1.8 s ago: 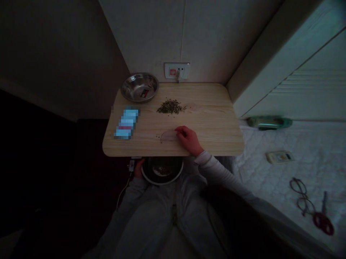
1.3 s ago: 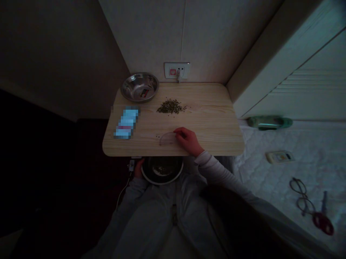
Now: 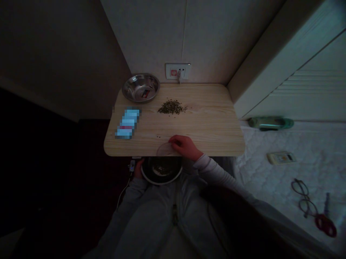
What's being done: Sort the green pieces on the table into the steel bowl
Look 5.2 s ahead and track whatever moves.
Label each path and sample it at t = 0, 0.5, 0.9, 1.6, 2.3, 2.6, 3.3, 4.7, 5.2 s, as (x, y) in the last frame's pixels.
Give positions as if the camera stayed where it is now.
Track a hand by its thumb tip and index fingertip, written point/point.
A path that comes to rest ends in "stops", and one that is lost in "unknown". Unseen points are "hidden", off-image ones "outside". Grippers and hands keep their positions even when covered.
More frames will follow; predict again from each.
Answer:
clear plastic semicircular scraper: (165, 150) (170, 132) (169, 133) (165, 137) (165, 134) (165, 133) (163, 137) (161, 140) (159, 142)
right hand: (174, 146)/(169, 143) (180, 133)/(178, 129) (179, 135)/(176, 129) (175, 138)/(172, 133) (175, 135)/(173, 131) (175, 135)/(173, 130) (173, 138)/(170, 133) (170, 144)/(167, 142) (169, 146)/(165, 144)

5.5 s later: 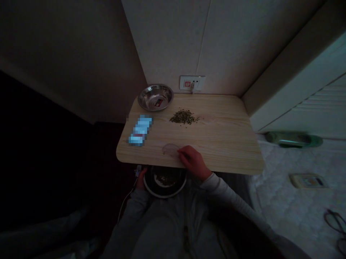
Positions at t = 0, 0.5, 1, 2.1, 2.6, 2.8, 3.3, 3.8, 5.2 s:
clear plastic semicircular scraper: (171, 150) (170, 152) (169, 153) (167, 156) (166, 159) (165, 160) (165, 161) (166, 145) (161, 136)
right hand: (181, 156)/(177, 154) (180, 157)/(176, 155) (180, 157)/(176, 156) (179, 160)/(174, 158) (178, 161)/(173, 160) (177, 161)/(173, 160) (176, 161)/(172, 160) (174, 150)/(172, 149) (162, 144)/(159, 141)

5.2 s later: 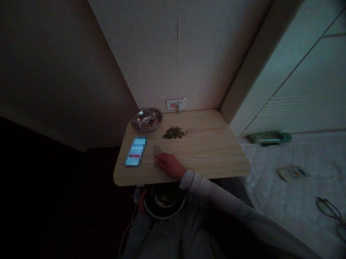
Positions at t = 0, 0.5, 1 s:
clear plastic semicircular scraper: (157, 154) (168, 153) (184, 156)
right hand: (158, 162)/(155, 159) (168, 159)/(166, 156) (187, 161)/(183, 158)

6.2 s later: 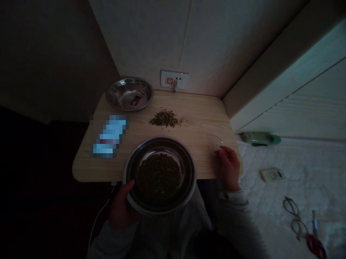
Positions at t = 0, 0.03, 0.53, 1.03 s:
clear plastic semicircular scraper: (215, 143) (215, 143) (208, 138) (177, 112)
steel bowl with green pieces: (159, 176) (159, 176) (142, 174) (144, 176)
right hand: (220, 152)/(221, 147) (220, 152)/(221, 147) (216, 144)/(214, 140) (186, 116)/(185, 112)

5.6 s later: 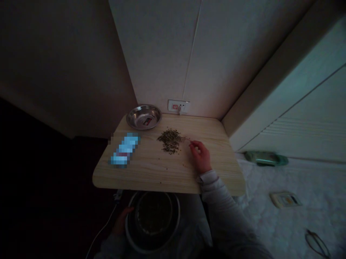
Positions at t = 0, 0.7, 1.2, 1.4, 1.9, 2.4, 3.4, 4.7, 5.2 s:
clear plastic semicircular scraper: (185, 142) (193, 152) (185, 154) (182, 159) (175, 170) (169, 180) (171, 185) (165, 183) (184, 160)
right hand: (192, 147)/(191, 144) (201, 156)/(199, 152) (195, 158)/(192, 153) (192, 162)/(190, 157) (186, 174)/(183, 168) (181, 183)/(177, 176) (183, 189)/(180, 182) (176, 188)/(173, 181) (193, 166)/(192, 161)

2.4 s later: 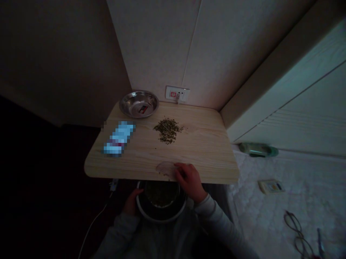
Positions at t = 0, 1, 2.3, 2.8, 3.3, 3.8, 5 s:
clear plastic semicircular scraper: (165, 169) (167, 174) (161, 172) (181, 150) (191, 133) (173, 129) (163, 142)
right hand: (177, 172)/(174, 165) (179, 178)/(176, 171) (172, 177)/(170, 170) (189, 156)/(188, 151) (200, 138)/(199, 134) (180, 132)/(178, 128) (171, 140)/(168, 136)

